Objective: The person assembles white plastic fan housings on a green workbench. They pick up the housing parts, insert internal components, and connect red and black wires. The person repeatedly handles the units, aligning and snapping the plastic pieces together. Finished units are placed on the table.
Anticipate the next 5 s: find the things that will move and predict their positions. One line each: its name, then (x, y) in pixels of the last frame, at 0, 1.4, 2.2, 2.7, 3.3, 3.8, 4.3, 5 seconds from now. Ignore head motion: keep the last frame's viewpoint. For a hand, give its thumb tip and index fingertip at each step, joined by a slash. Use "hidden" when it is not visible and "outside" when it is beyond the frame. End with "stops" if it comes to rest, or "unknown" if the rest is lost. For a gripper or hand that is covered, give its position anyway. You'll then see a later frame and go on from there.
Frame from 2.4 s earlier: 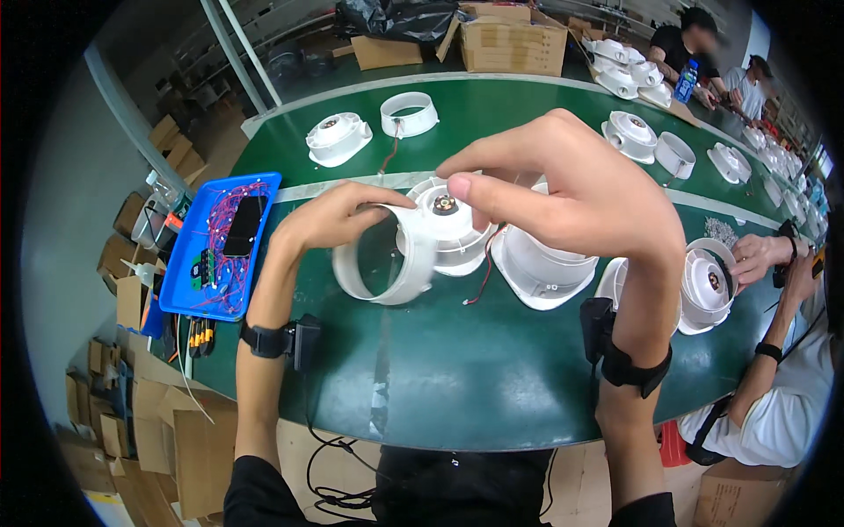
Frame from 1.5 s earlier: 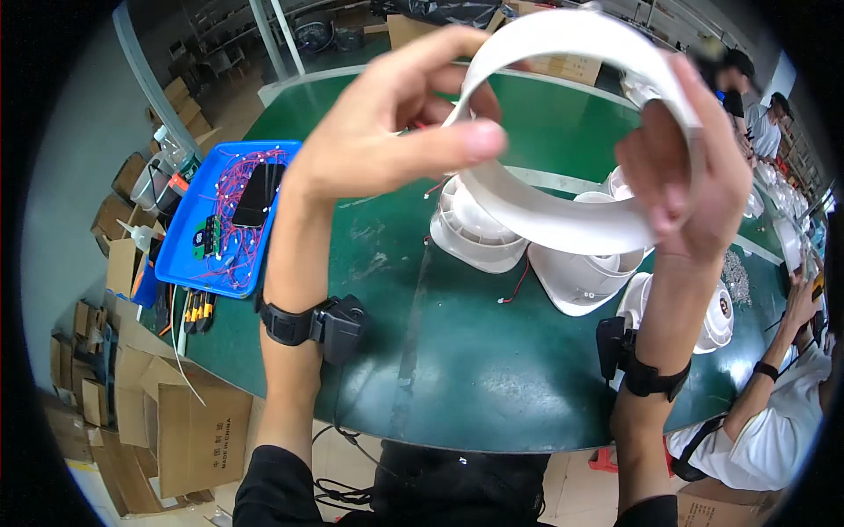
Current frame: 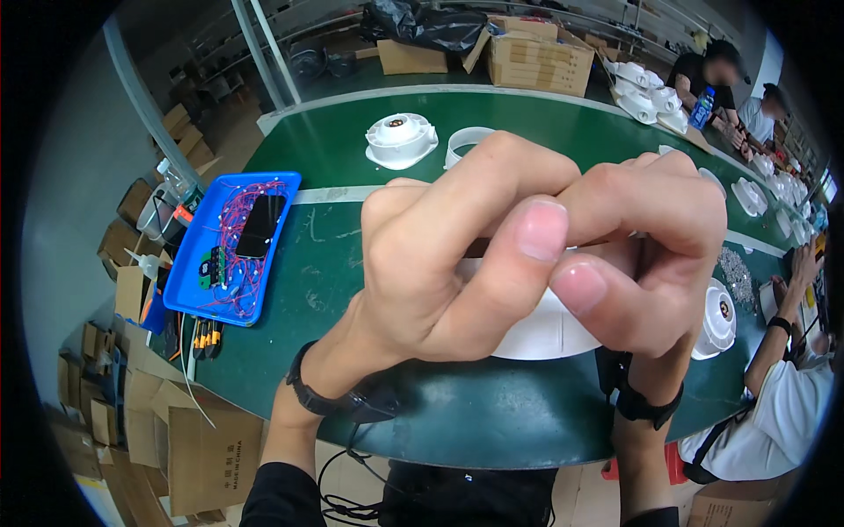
white plastic ring housing with wires: (547, 310) (554, 195) (520, 175) (474, 170) (574, 147) (590, 173) (542, 132) (495, 106)
left hand: (553, 213)/(557, 187) (471, 146)/(506, 84) (461, 144)/(461, 97) (423, 137)/(417, 85) (559, 207)/(481, 90) (482, 306)/(455, 209) (379, 77)/(402, 17) (345, 65)/(447, 28)
right hand: (567, 296)/(538, 254) (636, 69)/(582, 71) (587, 114)/(586, 178) (569, 116)/(564, 170) (556, 150)/(579, 186) (681, 115)/(607, 34) (648, 117)/(568, 72) (619, 124)/(551, 134)

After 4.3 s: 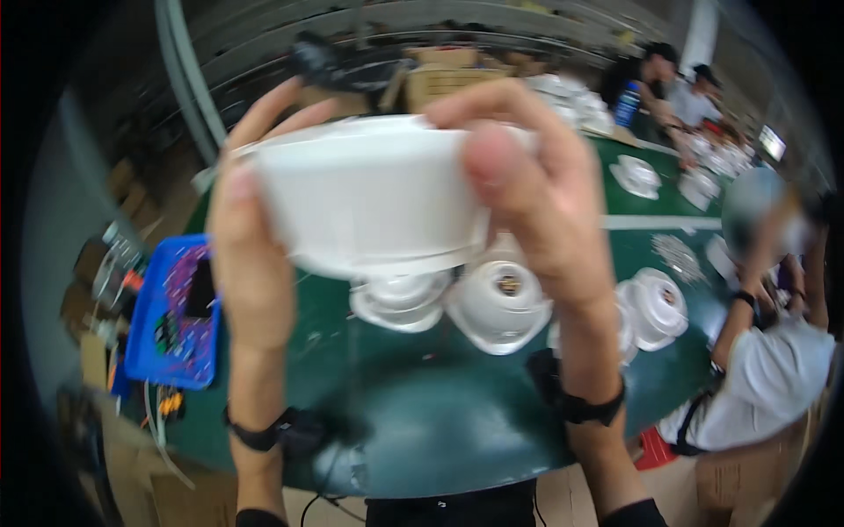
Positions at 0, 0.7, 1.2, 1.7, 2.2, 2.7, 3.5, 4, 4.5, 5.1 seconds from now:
white plastic ring housing with wires: (376, 195) (382, 170) (383, 180) (389, 194) (387, 187) (396, 193) (325, 182) (270, 179) stops
white fan base with motor: (400, 296) (400, 296) (400, 296) (400, 296) (400, 296) (400, 296) (400, 296) (400, 296) (394, 295) (350, 182)
left hand: (224, 180)/(272, 88) (208, 164)/(299, 100) (295, 172)/(313, 106) (361, 219)/(319, 115) (380, 253)/(318, 110) (351, 239)/(311, 153) (268, 192)/(281, 170) (279, 215)/(279, 211) (401, 329)/(417, 246) (405, 252)/(411, 224)
right hand: (455, 161)/(421, 115) (447, 169)/(403, 186) (418, 152)/(427, 209) (426, 165)/(439, 211) (439, 138)/(466, 193) (504, 108)/(472, 148) (462, 128)/(454, 129) (426, 187)/(414, 182) (430, 197)/(419, 195) (446, 202)/(421, 201)

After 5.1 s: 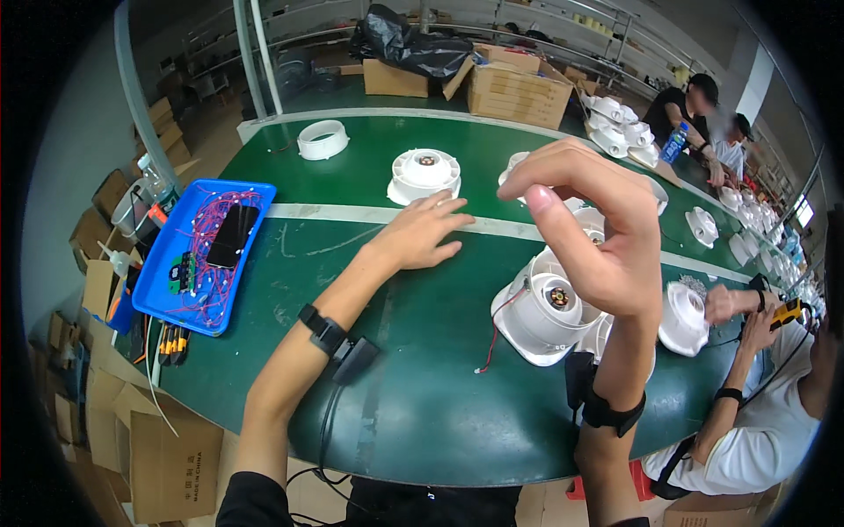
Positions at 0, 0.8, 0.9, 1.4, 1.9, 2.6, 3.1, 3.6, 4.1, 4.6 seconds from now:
white plastic ring housing with wires: (550, 302) (550, 302) (552, 331) (568, 311) (612, 250) (623, 197) (597, 199) (709, 214) (677, 233) (614, 197)
white fan base with motor: (541, 328) (541, 328) (551, 345) (433, 336) stops
left hand: (454, 239)/(464, 214) (480, 249)/(487, 236) (499, 273)/(510, 260) (489, 280)/(505, 266) (444, 170)/(478, 140) (554, 179)/(511, 83) (539, 159)/(516, 132) (530, 165)/(494, 136) (509, 181)/(463, 67) (446, 126)/(443, 65)
right hand: (544, 197)/(521, 190) (529, 219)/(515, 213) (523, 221)/(509, 215) (540, 231)/(526, 223) (568, 138)/(556, 128) (623, 160)/(614, 204) (593, 171)/(606, 212) (571, 177)/(589, 222) (588, 193)/(584, 247) (575, 208)/(573, 255)

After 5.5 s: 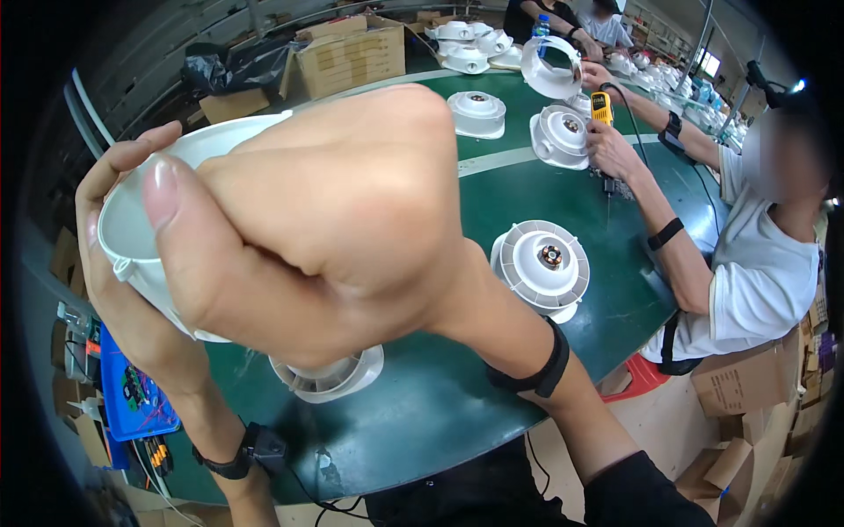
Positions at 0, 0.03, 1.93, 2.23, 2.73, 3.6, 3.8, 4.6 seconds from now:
white plastic ring housing with wires: (185, 217) (189, 216) (255, 166) (238, 198) (243, 199) (230, 181) (219, 165) (232, 174)
left hand: (137, 190)/(154, 140) (147, 187)/(156, 136) (185, 243)/(179, 90) (171, 191)/(198, 112) (182, 167)/(216, 126) (208, 199)/(204, 115) (185, 189)/(169, 110) (122, 216)/(132, 168)
right hand: (184, 224)/(250, 244) (184, 224)/(249, 245) (366, 57)/(357, 76) (301, 143)/(306, 138) (290, 142)/(293, 138) (221, 136)/(253, 19) (163, 237)/outside (358, 1)/(278, 64)

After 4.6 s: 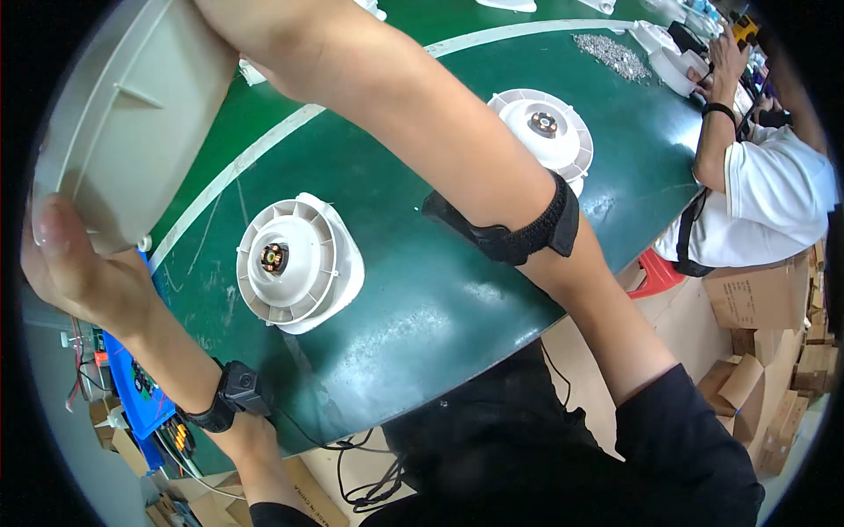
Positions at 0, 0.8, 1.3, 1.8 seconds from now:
white plastic ring housing with wires: (132, 119) (129, 106) (133, 149) (136, 160)
left hand: (56, 217)/(62, 170) (152, 108)/(95, 92) (151, 126)/(111, 99) (120, 164)/(96, 103)

